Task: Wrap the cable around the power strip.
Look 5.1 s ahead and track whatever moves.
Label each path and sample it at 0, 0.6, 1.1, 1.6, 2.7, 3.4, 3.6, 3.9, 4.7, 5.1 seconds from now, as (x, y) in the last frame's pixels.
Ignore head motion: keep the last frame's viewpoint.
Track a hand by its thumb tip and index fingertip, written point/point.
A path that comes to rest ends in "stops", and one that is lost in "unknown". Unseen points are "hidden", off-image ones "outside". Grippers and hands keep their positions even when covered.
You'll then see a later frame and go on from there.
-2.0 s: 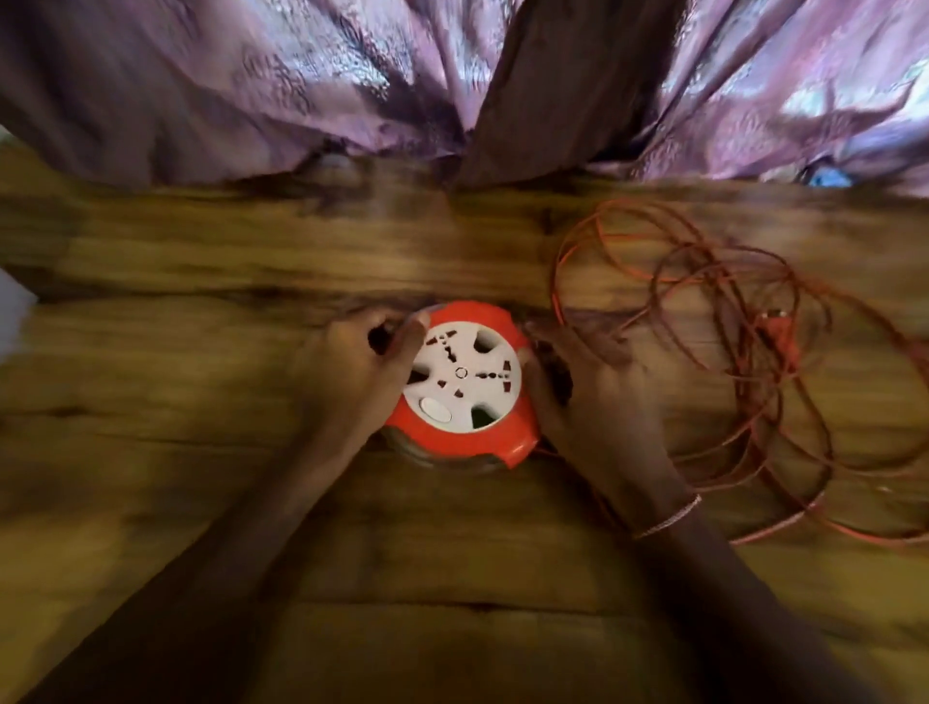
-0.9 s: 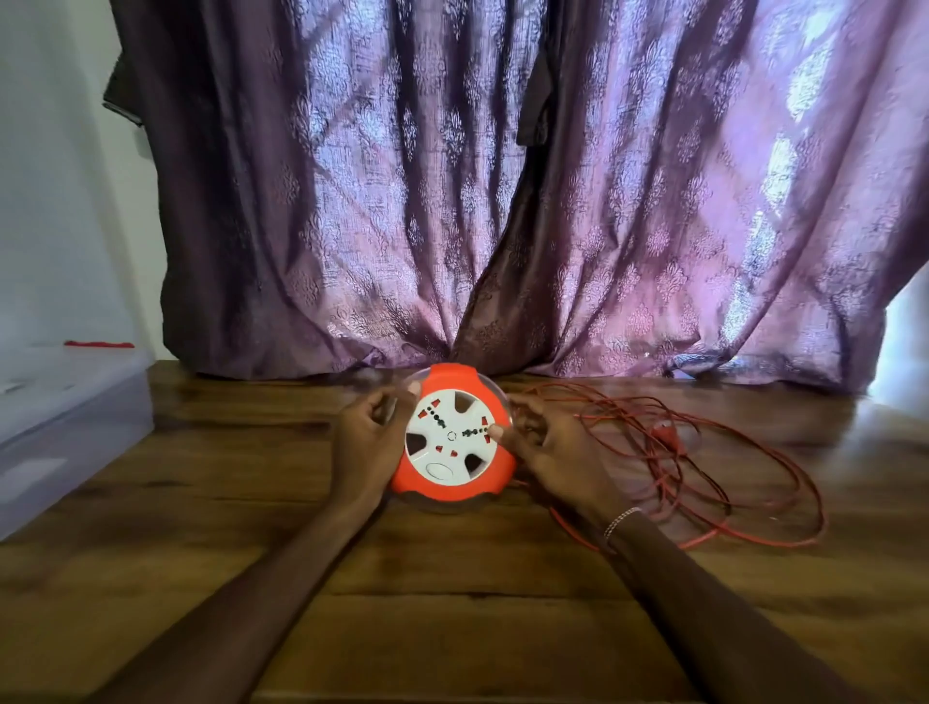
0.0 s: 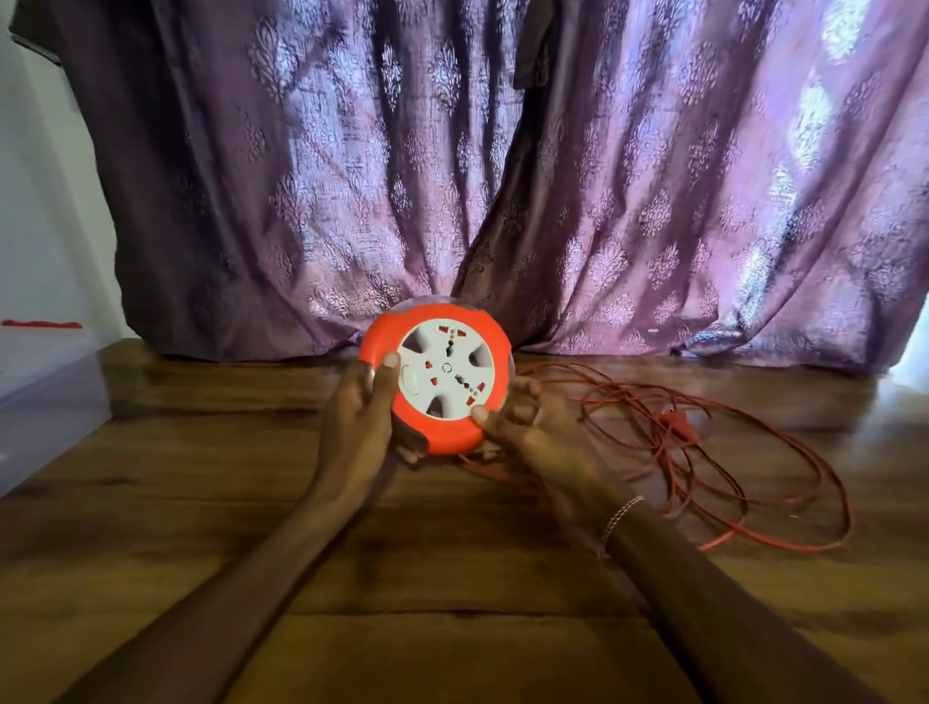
orange and white extension cord reel: (438, 376) (409, 401) (420, 391) (413, 390) (417, 393) (413, 385) (417, 387) (424, 392) (416, 386) (423, 378)
left hand: (391, 350)/(399, 379) (357, 363)/(365, 396) (368, 365)/(368, 369) (358, 359)/(363, 361) (364, 362)/(367, 369) (365, 360)/(364, 369) (364, 360)/(364, 367) (374, 365)/(370, 377) (366, 361)/(364, 365) (379, 362)/(369, 369)
right hand: (471, 412)/(489, 387) (428, 424)/(427, 370) (395, 391)/(435, 339) (425, 427)/(399, 364) (414, 425)/(408, 361) (420, 415)/(407, 354) (426, 426)/(399, 368) (402, 406)/(439, 349) (416, 421)/(405, 353) (417, 354)/(458, 362)

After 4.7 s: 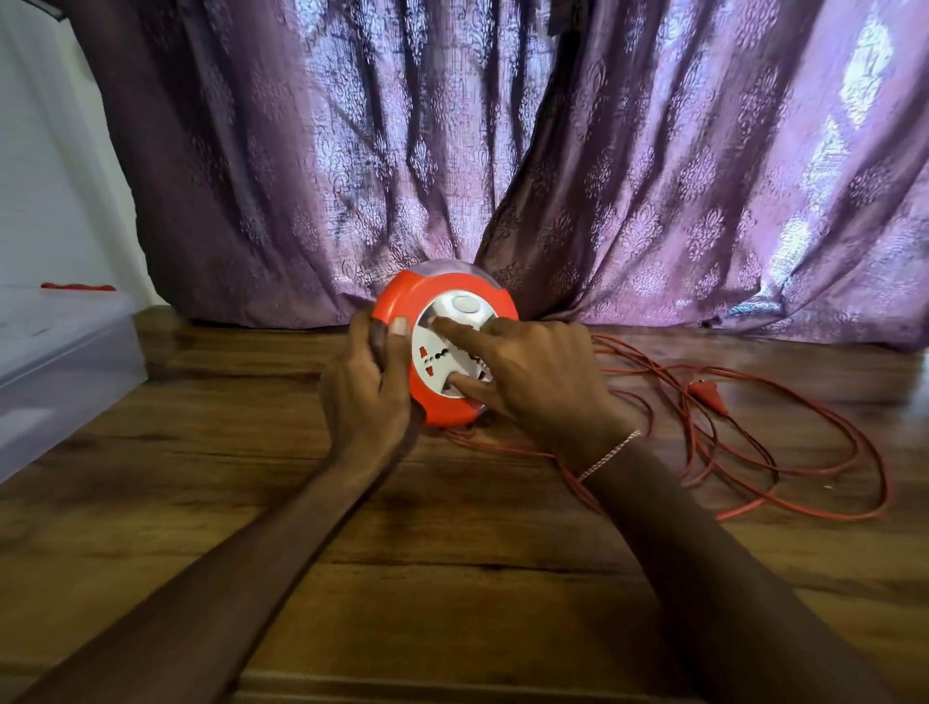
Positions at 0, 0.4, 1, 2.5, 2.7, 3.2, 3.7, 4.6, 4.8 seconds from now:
orange and white extension cord reel: (446, 345) (452, 338) (447, 337) (363, 293) (408, 319) (450, 353) (443, 340) (437, 325) (438, 331)
left hand: (396, 319)/(392, 325) (409, 319)/(397, 329) (403, 314)/(393, 316) (293, 284)/(325, 293) (339, 294)/(369, 310) (396, 315)/(402, 324) (389, 311)/(394, 319) (386, 302)/(385, 318) (386, 304)/(385, 319)
right hand: (446, 379)/(434, 313) (447, 313)/(486, 324) (447, 369)/(435, 301) (489, 397)/(504, 393) (476, 328)/(484, 306) (453, 388)/(432, 331) (455, 353)/(479, 306) (453, 355)/(449, 291) (451, 373)/(417, 317)

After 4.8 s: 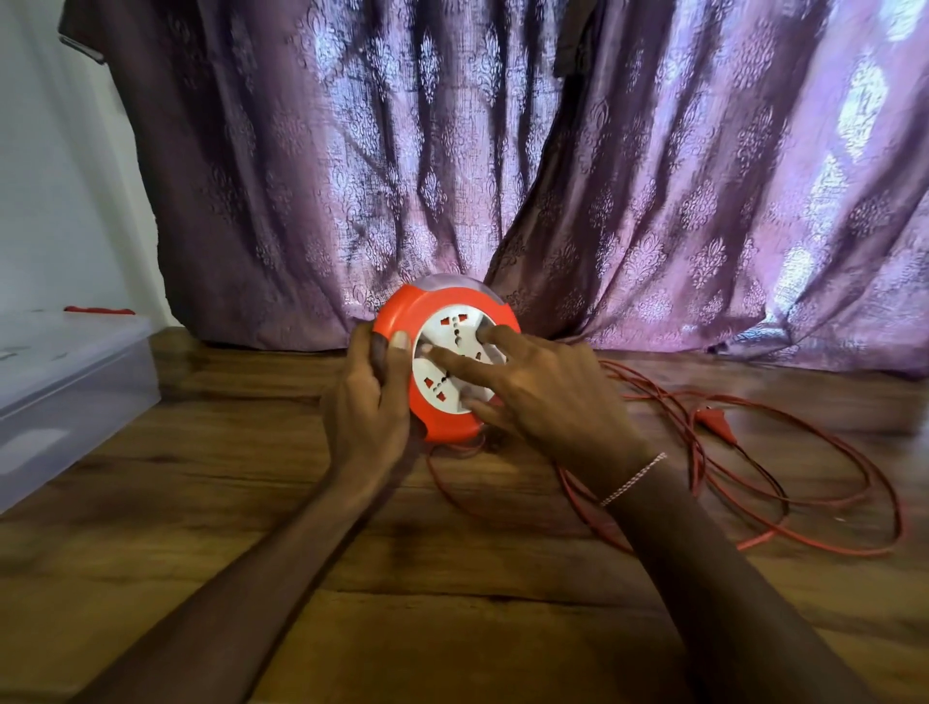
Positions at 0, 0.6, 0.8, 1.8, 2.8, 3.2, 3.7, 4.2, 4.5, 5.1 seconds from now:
orange and white extension cord reel: (447, 359) (454, 354) (444, 353) (454, 369) (455, 363) (450, 357) (467, 376) (554, 360) (542, 362) (532, 374)
left hand: (397, 333)/(395, 347) (408, 333)/(400, 343) (394, 330)/(392, 348) (405, 340)/(403, 343) (412, 337)/(404, 337) (405, 337)/(400, 338) (413, 346)/(418, 349) (510, 331)/(505, 342) (496, 334)/(492, 351) (488, 340)/(485, 353)
right hand: (459, 400)/(426, 346) (452, 347)/(498, 333) (461, 394)/(448, 328) (443, 404)/(446, 332) (442, 390)/(450, 315) (446, 368)/(484, 324) (459, 412)/(452, 342) (543, 364)/(569, 327) (564, 400)/(552, 338) (567, 403)/(519, 368)

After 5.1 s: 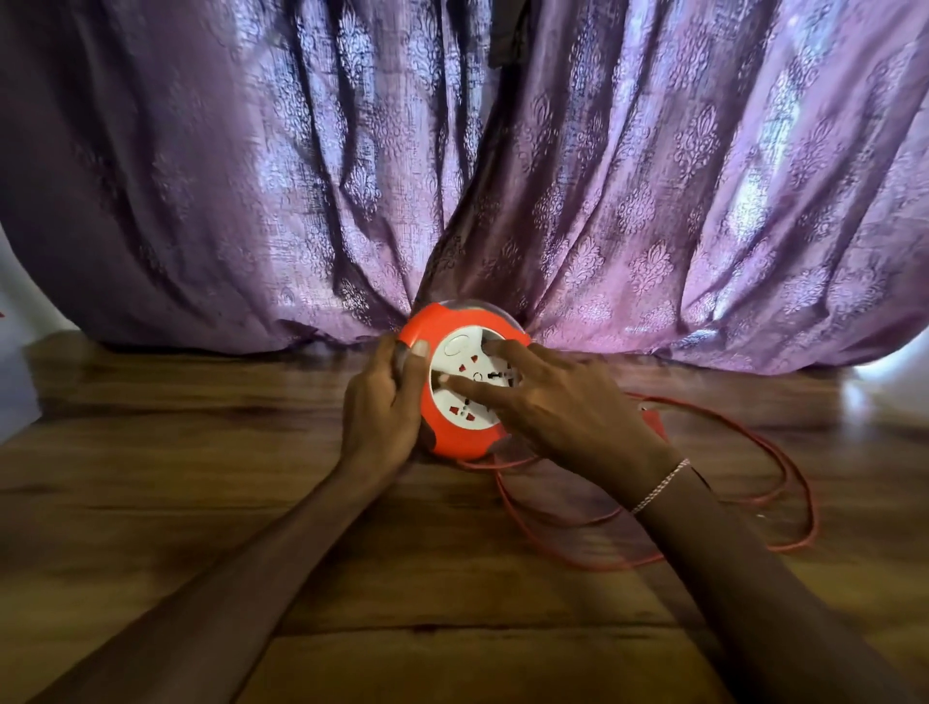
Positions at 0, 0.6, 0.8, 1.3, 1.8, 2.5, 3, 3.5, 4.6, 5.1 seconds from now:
orange and white extension cord reel: (464, 380) (488, 366) (470, 359) (492, 364) (470, 351) (477, 353) (475, 336) (458, 348) (481, 363) (470, 354)
left hand: (416, 345)/(416, 358) (450, 346)/(436, 341) (425, 338)/(416, 359) (451, 342)/(437, 338) (424, 332)/(414, 343) (439, 331)/(425, 333) (444, 322)/(419, 311) (412, 323)/(405, 317) (447, 338)/(428, 332) (422, 326)/(412, 332)
right hand: (502, 410)/(451, 374) (489, 334)/(519, 350) (482, 377)/(505, 331) (469, 369)/(516, 325) (481, 390)/(465, 327) (459, 366)/(495, 314) (484, 306)/(492, 340) (457, 381)/(460, 308) (465, 346)/(514, 334) (468, 387)/(454, 318)

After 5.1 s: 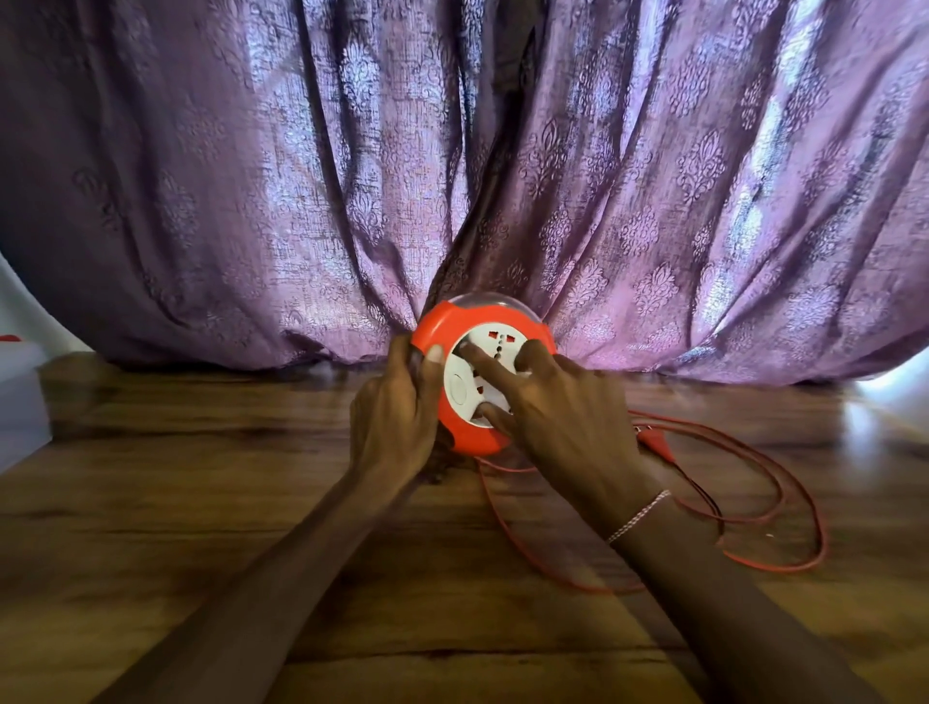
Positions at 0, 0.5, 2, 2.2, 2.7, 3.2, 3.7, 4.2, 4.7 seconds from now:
left hand: (437, 348)/(426, 353) (441, 354)/(428, 355) (443, 353)/(430, 351) (460, 357)/(441, 350) (434, 349)/(419, 344) (448, 352)/(433, 355) (426, 342)/(413, 349) (460, 353)/(440, 339) (439, 350)/(427, 347)
right hand: (481, 408)/(467, 340) (482, 375)/(524, 363) (472, 409)/(484, 347) (482, 365)/(529, 365) (481, 402)/(478, 337) (466, 389)/(509, 348) (481, 402)/(475, 332) (496, 344)/(524, 370) (476, 413)/(475, 346)

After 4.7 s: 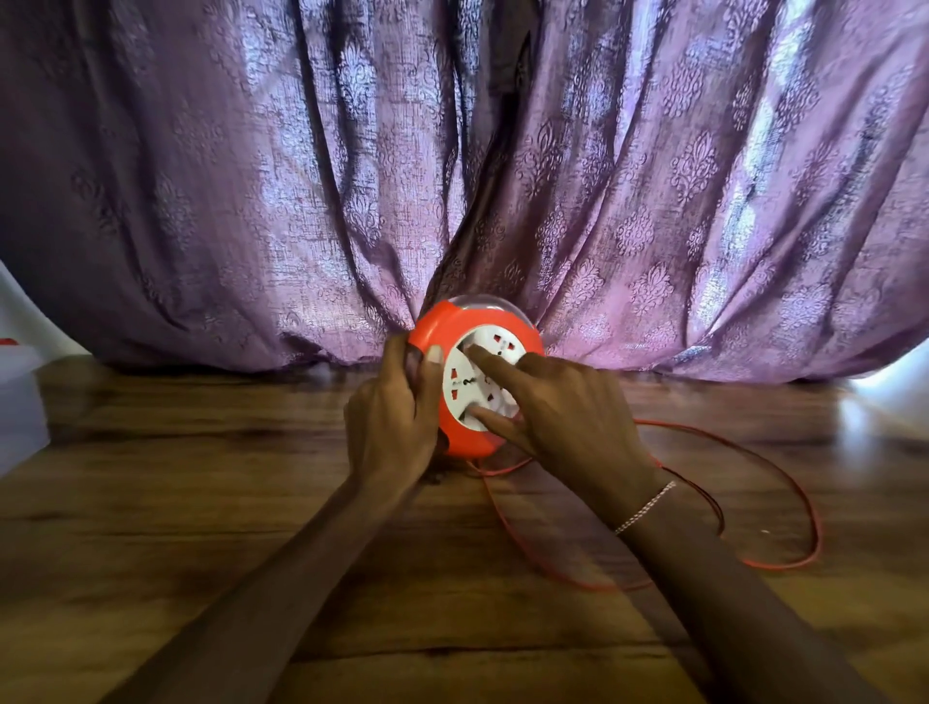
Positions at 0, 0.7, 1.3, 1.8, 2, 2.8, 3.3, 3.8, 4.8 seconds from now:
orange and white extension cord reel: (476, 376) (476, 373) (468, 366) (489, 380) (486, 374) (484, 385) (460, 367) (446, 357) (419, 342)
left hand: (437, 350)/(425, 346) (433, 347)/(422, 346) (416, 341)/(412, 344) (453, 354)/(438, 346) (448, 350)/(434, 351) (442, 353)/(430, 363) (415, 341)/(405, 349) (392, 333)/(390, 352) (352, 318)/(363, 346)
right hand: (474, 412)/(472, 345) (475, 404)/(474, 341) (474, 400)/(496, 348) (477, 363)/(525, 361) (484, 357)/(529, 360) (463, 416)/(484, 348) (479, 392)/(494, 366) (445, 482)/(446, 467) (535, 414)/(550, 399)

